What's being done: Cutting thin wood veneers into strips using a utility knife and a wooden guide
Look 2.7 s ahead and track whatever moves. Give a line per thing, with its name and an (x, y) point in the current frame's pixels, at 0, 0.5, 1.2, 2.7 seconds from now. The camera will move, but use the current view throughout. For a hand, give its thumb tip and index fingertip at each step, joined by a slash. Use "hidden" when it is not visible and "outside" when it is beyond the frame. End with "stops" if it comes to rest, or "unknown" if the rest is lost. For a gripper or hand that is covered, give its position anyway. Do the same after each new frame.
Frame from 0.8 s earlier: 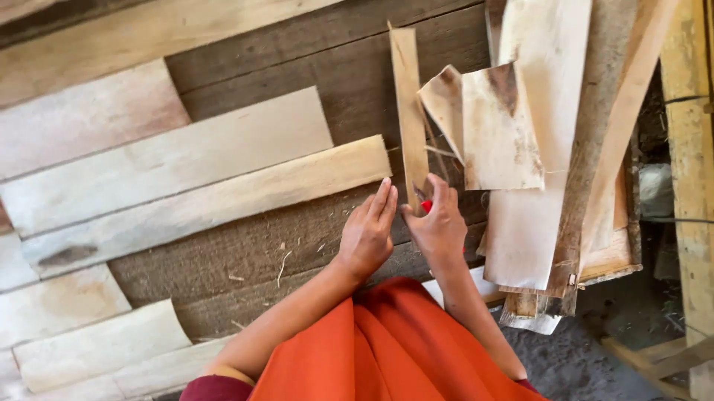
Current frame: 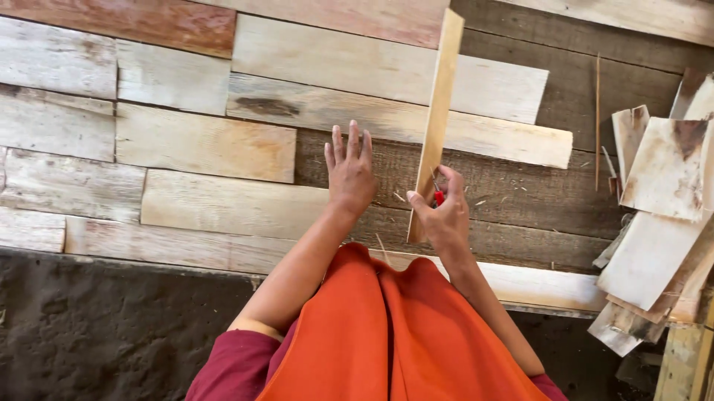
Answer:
narrow wooden guide strip: (436, 125) (372, 128) (484, 105) (392, 121)
red utility knife: (438, 196) (387, 225) (450, 186) (392, 217)
left hand: (362, 174)/(365, 134) (385, 146)/(384, 118) (322, 117)/(331, 75) (393, 147)/(392, 115)
right hand: (407, 194)/(439, 168) (364, 224)/(387, 189) (428, 173)/(465, 148) (367, 210)/(397, 178)

